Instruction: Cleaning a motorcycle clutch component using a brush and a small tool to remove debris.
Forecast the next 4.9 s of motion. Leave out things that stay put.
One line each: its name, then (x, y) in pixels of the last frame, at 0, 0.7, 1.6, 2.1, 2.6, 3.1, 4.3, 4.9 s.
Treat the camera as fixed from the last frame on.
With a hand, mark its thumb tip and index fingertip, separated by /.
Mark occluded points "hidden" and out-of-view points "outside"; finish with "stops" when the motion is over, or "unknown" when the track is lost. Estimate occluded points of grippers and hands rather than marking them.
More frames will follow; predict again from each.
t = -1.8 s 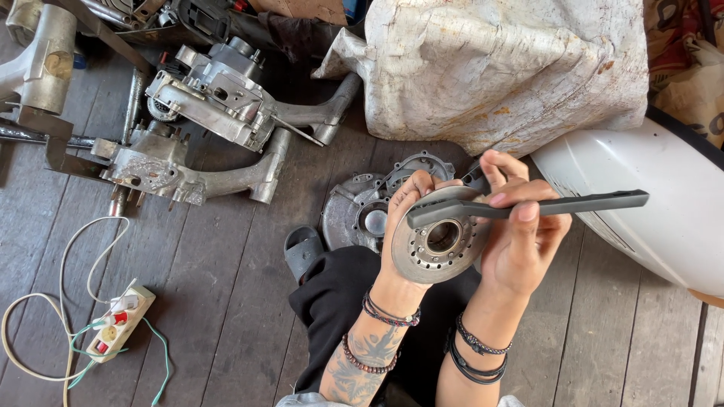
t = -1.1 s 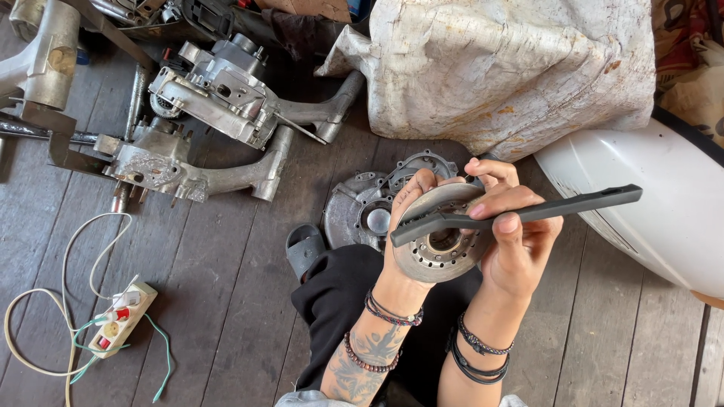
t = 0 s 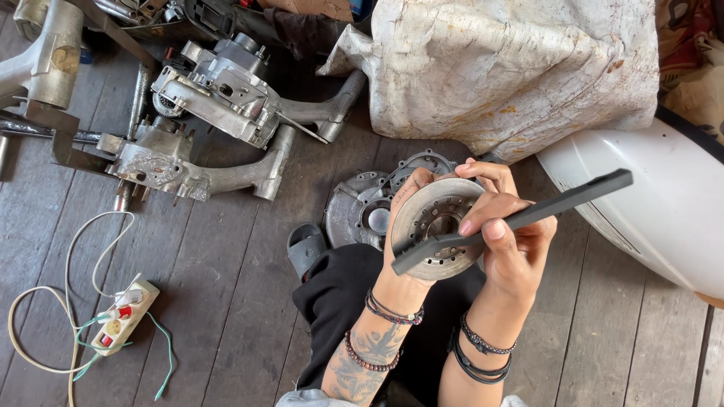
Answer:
dark grey long-handled brush: (512, 222) (514, 220) (521, 213) (521, 216) (523, 215) (531, 209) (551, 215) (600, 213)
left hand: (424, 179)/(425, 193) (420, 180)/(423, 194) (414, 180)/(419, 192) (410, 179)/(416, 191) (408, 174)/(414, 186) (406, 174)/(414, 184) stops
right hand: (492, 225)/(465, 231) (494, 224)/(465, 231) (502, 214)/(471, 235) (499, 218)/(470, 237) (500, 216)/(472, 234) (512, 207)/(483, 224) (527, 204)/(502, 229) (610, 203)/(579, 213)

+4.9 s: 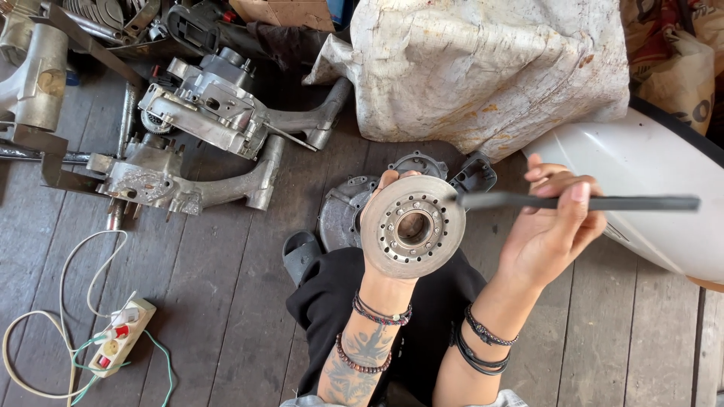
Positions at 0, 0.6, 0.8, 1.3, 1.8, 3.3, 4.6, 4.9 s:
round metal clutch plate: (413, 226) (413, 228) (419, 228) (420, 229) (429, 230) (414, 230) (393, 224) (389, 218)
dark grey long-handled brush: (575, 202) (529, 197) (513, 193) (504, 197) (508, 191) (553, 188) (489, 245) (476, 269)
left hand: (391, 181)/(400, 190) (384, 183)/(392, 190) (389, 184)/(397, 196) (387, 189)/(391, 200) (409, 188)/(403, 200) (397, 188)/(402, 192) (352, 198)/(398, 173) (347, 194)/(392, 172)
right hand: (583, 191)/(555, 204) (499, 197)/(489, 197) (482, 192)/(473, 194) (469, 203)/(469, 201) (485, 190)/(481, 193) (538, 174)/(527, 185) (465, 238)/(458, 227) (447, 257)/(455, 250)

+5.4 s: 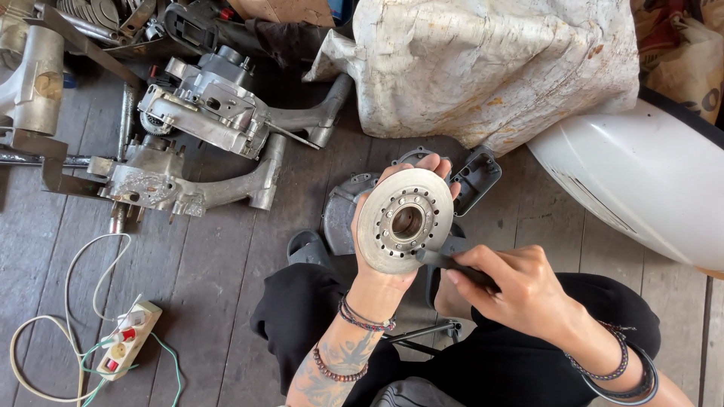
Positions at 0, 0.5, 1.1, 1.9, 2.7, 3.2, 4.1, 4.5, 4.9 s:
dark grey long-handled brush: (481, 277) (474, 277) (464, 278) (458, 275) (460, 278) (453, 285) (459, 275) (451, 285) (458, 276)
left hand: (363, 197)/(408, 175) (364, 191)/(406, 168) (379, 183)/(414, 162) (391, 183)/(423, 164) (403, 179)/(422, 167) (402, 180)/(421, 171) (388, 183)/(422, 166) stops
right hand: (454, 269)/(465, 264) (449, 271)/(461, 266) (440, 269)/(441, 270) (432, 268)/(432, 264) (428, 271)/(441, 263) (424, 280)/(436, 273) (434, 265)/(435, 261) (428, 276)/(430, 274) (435, 265)/(436, 263)

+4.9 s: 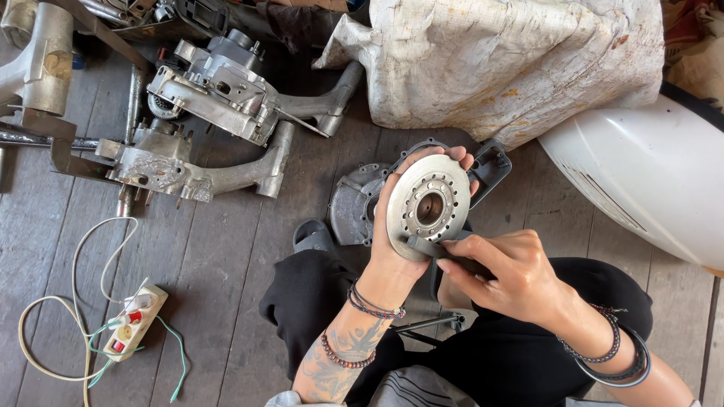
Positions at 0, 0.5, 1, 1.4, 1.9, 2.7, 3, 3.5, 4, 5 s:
dark grey long-handled brush: (475, 267) (474, 271) (467, 276) (473, 270) (476, 267) (474, 272) (476, 270) (467, 279) (454, 285) (470, 264)
left hand: (402, 172)/(439, 153) (401, 171)/(439, 155) (400, 172)/(439, 155) (403, 171)/(440, 155) (412, 169)/(441, 158) (405, 173)/(439, 155) (404, 173)/(438, 156) (404, 175)/(440, 156) (401, 174)/(440, 164) (411, 181)/(454, 167)
right hand: (452, 255)/(453, 253) (449, 266)/(453, 263) (444, 270)/(448, 267) (447, 265)/(452, 262) (447, 261)/(457, 252) (448, 265)/(452, 262) (450, 264)/(455, 259) (438, 272)/(444, 267) (423, 277)/(433, 269) (438, 252)/(449, 248)

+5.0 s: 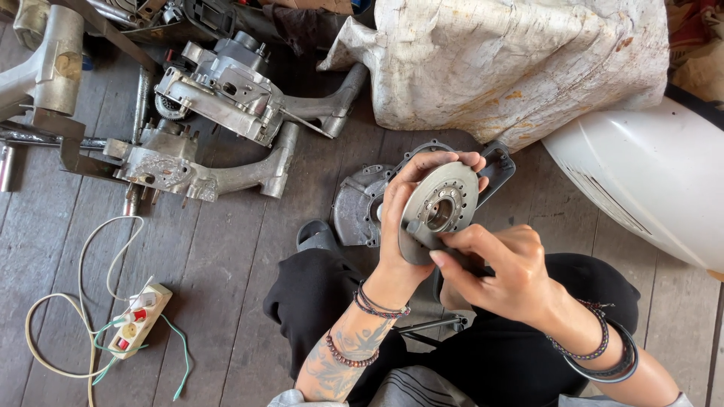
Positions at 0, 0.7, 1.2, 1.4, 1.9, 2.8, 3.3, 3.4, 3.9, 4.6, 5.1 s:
round metal clutch plate: (439, 213) (441, 216) (442, 215) (443, 216) (445, 219) (433, 220) (430, 217) (432, 219) (433, 219) (434, 220) (422, 216)
dark grey long-handled brush: (472, 261) (473, 265) (481, 249) (474, 265) (489, 246) (487, 237) (487, 235) (501, 227) (499, 230) (505, 226) (508, 226)
left hand: (413, 178)/(455, 165) (427, 179)/(459, 169) (428, 179)/(464, 168) (428, 180)/(465, 168) (439, 184)/(471, 172) (424, 189)/(452, 170) (403, 180)/(446, 166) (404, 181)/(449, 168) (406, 179)/(451, 170) (399, 183)/(449, 173) (382, 179)/(429, 167)
right hand: (440, 250)/(450, 246) (438, 255)/(452, 250) (450, 239)/(462, 234) (442, 255)/(454, 251) (461, 234)/(472, 226) (469, 224)/(468, 225) (464, 222)/(468, 221) (478, 212)/(481, 212) (475, 215)/(480, 213) (482, 210)/(487, 210) (489, 208)/(491, 206)

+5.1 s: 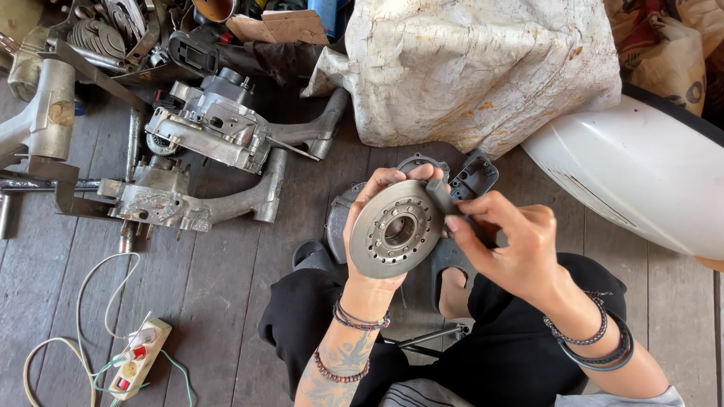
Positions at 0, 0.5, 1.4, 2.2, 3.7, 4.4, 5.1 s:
round metal clutch plate: (398, 228) (388, 225) (396, 231) (406, 233) (421, 236) stops
dark grey long-handled brush: (480, 231) (468, 240) (478, 235) (474, 237) (500, 195) (489, 206) (467, 218)
left hand: (357, 197)/(401, 182) (343, 209)/(381, 195) (343, 209)/(376, 213) (387, 211)/(392, 215) (419, 215)/(420, 219) (427, 209)/(426, 213) (420, 201)/(421, 207)
right hand: (461, 216)/(462, 214) (446, 231)/(449, 229) (458, 219)/(461, 217) (454, 223)/(456, 223) (453, 209)/(455, 200) (443, 220)/(442, 207) (424, 236)/(423, 228)

